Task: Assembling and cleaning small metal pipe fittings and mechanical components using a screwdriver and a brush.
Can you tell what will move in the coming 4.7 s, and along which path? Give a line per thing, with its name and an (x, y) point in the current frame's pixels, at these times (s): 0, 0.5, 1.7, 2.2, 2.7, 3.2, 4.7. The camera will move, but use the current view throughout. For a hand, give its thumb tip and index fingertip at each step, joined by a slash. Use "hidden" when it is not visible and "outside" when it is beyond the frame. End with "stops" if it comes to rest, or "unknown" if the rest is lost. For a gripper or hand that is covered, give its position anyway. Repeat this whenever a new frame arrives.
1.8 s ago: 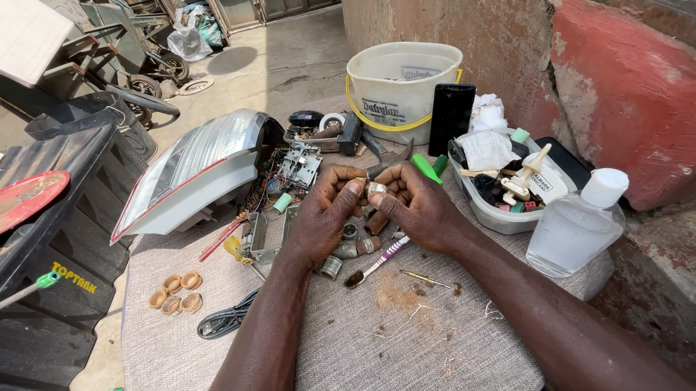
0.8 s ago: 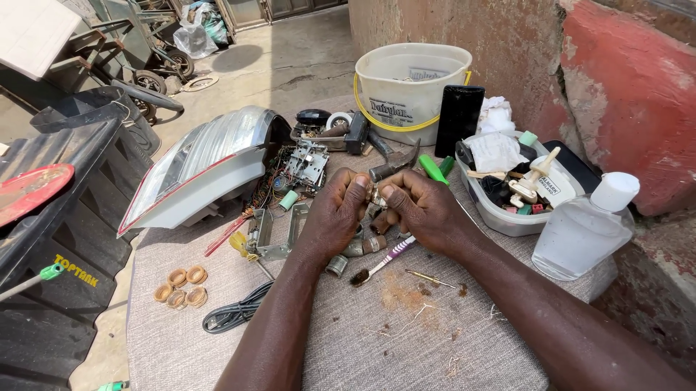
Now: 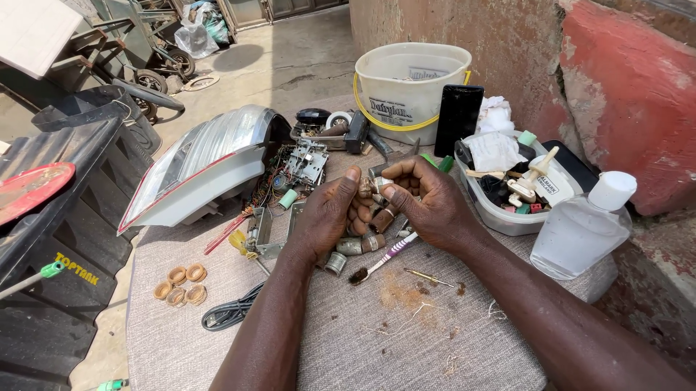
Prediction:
brass ring nut: (365, 188) (368, 187) (345, 178) (342, 165) (122, 278) (156, 272) (160, 277)
silver threaded pipe fitting: (382, 186) (385, 183) (400, 178) (408, 177) (397, 181) (396, 182) (412, 168)
left hand: (354, 169)/(373, 201) (365, 182)/(373, 185) (329, 162)/(360, 184) (345, 185)/(340, 147) (124, 289)/(110, 272) (155, 281)/(154, 260) (348, 224)/(358, 222)
right hand: (389, 181)/(386, 172) (392, 180)/(383, 165) (402, 189)/(401, 167) (409, 190)/(409, 167) (399, 194)/(400, 177) (397, 198)/(399, 177) (411, 181)/(412, 157)

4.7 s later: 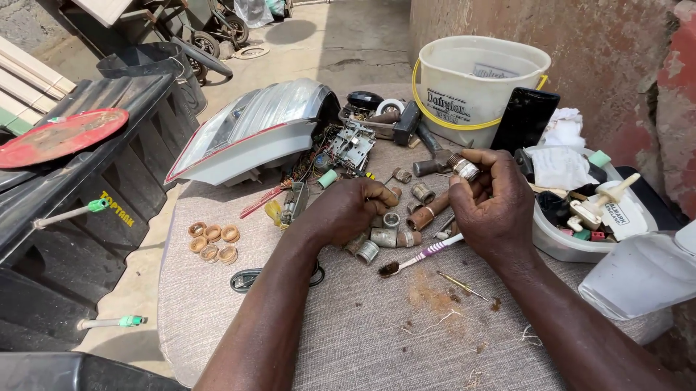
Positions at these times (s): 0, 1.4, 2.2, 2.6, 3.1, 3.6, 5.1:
silver threaded pipe fitting: (464, 167) (465, 167) (468, 165) (467, 166) (467, 166) (460, 169) (437, 191)
short brownish pipe coupling: hidden hidden hidden hidden hidden (400, 192) (385, 168)
left hand: (384, 213)/(394, 213) (392, 208)/(393, 215) (400, 204)/(414, 208) (411, 211)/(419, 210) (405, 212)/(407, 216) (394, 188)/(411, 181) (384, 166)/(398, 160)
right hand: (460, 180)/(466, 155) (461, 176)/(467, 152) (466, 174)/(472, 151) (465, 173)/(470, 151) (462, 175)/(468, 151) (458, 177)/(462, 153) (435, 194)/(430, 170)

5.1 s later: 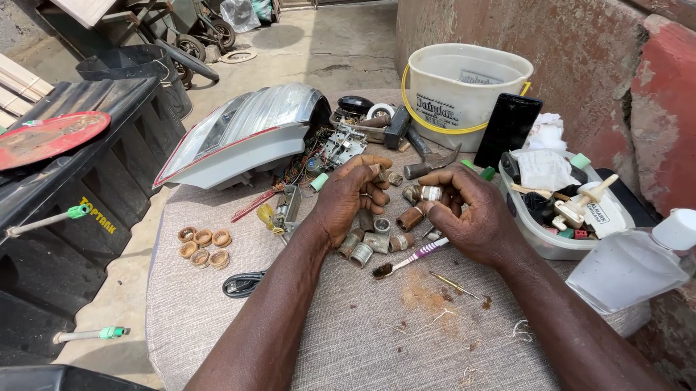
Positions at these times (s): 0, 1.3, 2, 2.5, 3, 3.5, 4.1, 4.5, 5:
silver threaded pipe fitting: (428, 193) (421, 222) stops
short brownish pipe coupling: (376, 172) (375, 171) (373, 170) (372, 173) (356, 164) (351, 166) (354, 169) stops
thin metal pick tool: (455, 285) (455, 285) (455, 285) (441, 263) (414, 121) (390, 151) (375, 160) (370, 167) (378, 167)
left hand: (376, 170)/(389, 163) (376, 168)/(384, 160) (369, 163)/(386, 157) (367, 154)/(383, 168) (348, 146)/(367, 159) (338, 143)/(365, 162) (344, 145)/(361, 163) (348, 147)/(365, 166) (349, 149)/(367, 167)
right hand: (426, 196)/(421, 174) (413, 233)/(421, 216) (427, 205)/(426, 206) (456, 274)/(460, 281) (400, 133)/(412, 99) (394, 142)/(380, 142) (375, 152)/(361, 151) (371, 156)/(362, 160) (378, 162)/(368, 163)

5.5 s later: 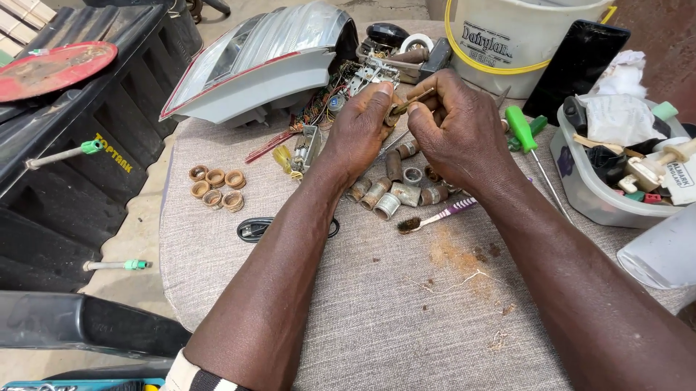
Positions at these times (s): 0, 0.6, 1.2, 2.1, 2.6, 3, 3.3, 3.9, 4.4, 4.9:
short brownish pipe coupling: (393, 111) (393, 115) (385, 110) (381, 109) (390, 115) (433, 131) (462, 213) (444, 229) (436, 229) (444, 232)
thin metal pick tool: (413, 101) (411, 109) (401, 112) (408, 110) (420, 117) (468, 135) (486, 225) (474, 240) (473, 245) (478, 246)
left hand: (388, 85)/(396, 108) (394, 80)/(407, 102) (380, 75)/(398, 101) (372, 77)/(394, 101) (389, 80)/(407, 104) (437, 104)/(443, 126) (478, 213)/(465, 217) (444, 209)/(454, 223) (436, 204)/(449, 224) (442, 211)/(456, 223)
right hand: (416, 108)/(411, 96) (409, 110)/(408, 109) (404, 109)/(404, 132) (407, 108)/(403, 121) (410, 113)/(414, 126) (463, 127)/(444, 135) (483, 222)/(473, 216) (470, 233)/(460, 240) (470, 240)/(470, 243) (478, 237)/(467, 241)

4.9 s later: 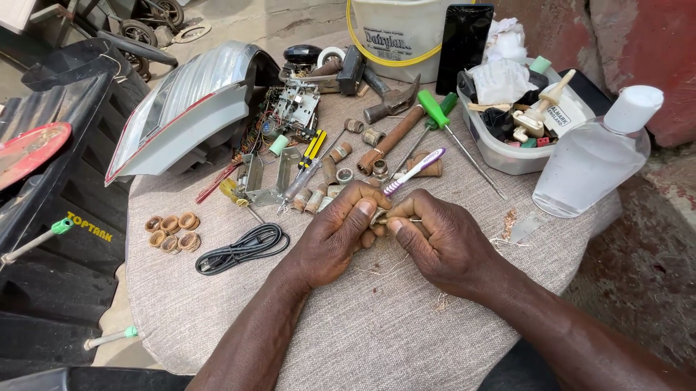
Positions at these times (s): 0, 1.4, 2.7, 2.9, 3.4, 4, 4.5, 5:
short brownish pipe coupling: (377, 216) (375, 210) (378, 206) (376, 214) (369, 219) (361, 229) (364, 227) (368, 228)
thin metal pick tool: (396, 220) (396, 216) (402, 214) (401, 213) (390, 221) (378, 226) (378, 225) (390, 230)
left hand: (369, 199)/(388, 206) (360, 193)/(382, 199) (365, 197)/(382, 191) (363, 198)/(387, 187) (360, 192)/(383, 210) (359, 186)/(372, 208) (356, 184)/(384, 189) (354, 180)/(368, 216)
right hand: (398, 213)/(392, 219) (396, 214)/(391, 220) (405, 208)/(393, 212) (401, 207)/(387, 210) (390, 219)/(387, 219) (379, 226)/(386, 231) (377, 235)/(381, 224) (388, 223)/(385, 232)

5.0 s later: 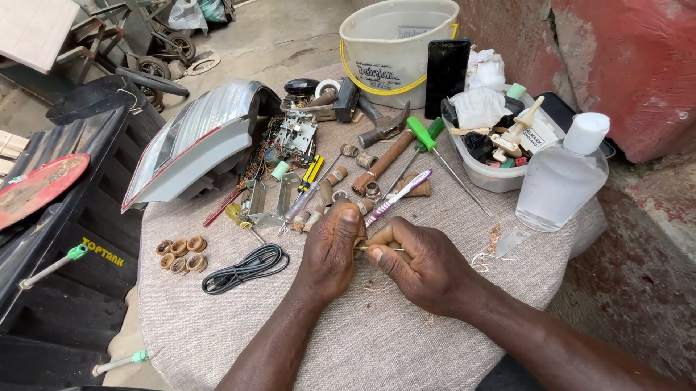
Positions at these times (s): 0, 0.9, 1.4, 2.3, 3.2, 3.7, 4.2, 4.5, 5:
short brownish pipe coupling: (359, 248) (305, 229) (265, 218) hidden (318, 234) (315, 269) (311, 304) (314, 303) (308, 297)
thin metal pick tool: (380, 249) (402, 265) stops
long screwdriver with bright green handle: (435, 151) (435, 151) (435, 151) hidden (458, 154) (452, 215) (435, 282) (422, 283) (407, 299)
left hand: (344, 204)/(360, 236) (290, 188)/(309, 216) (226, 188)/(266, 208) (243, 184)/(277, 205) (312, 204)/(327, 222) (343, 288)/(327, 300) (309, 315)/(325, 287) (309, 315)/(327, 284) (299, 283)/(317, 261)
right hand: (376, 242)/(374, 251) (386, 260)/(368, 250) (321, 167)/(306, 174) (408, 127)/(415, 119) (467, 114)/(473, 60) (469, 204)/(485, 183) (460, 288)/(468, 274) (449, 299)/(449, 277) (417, 335)/(410, 308)

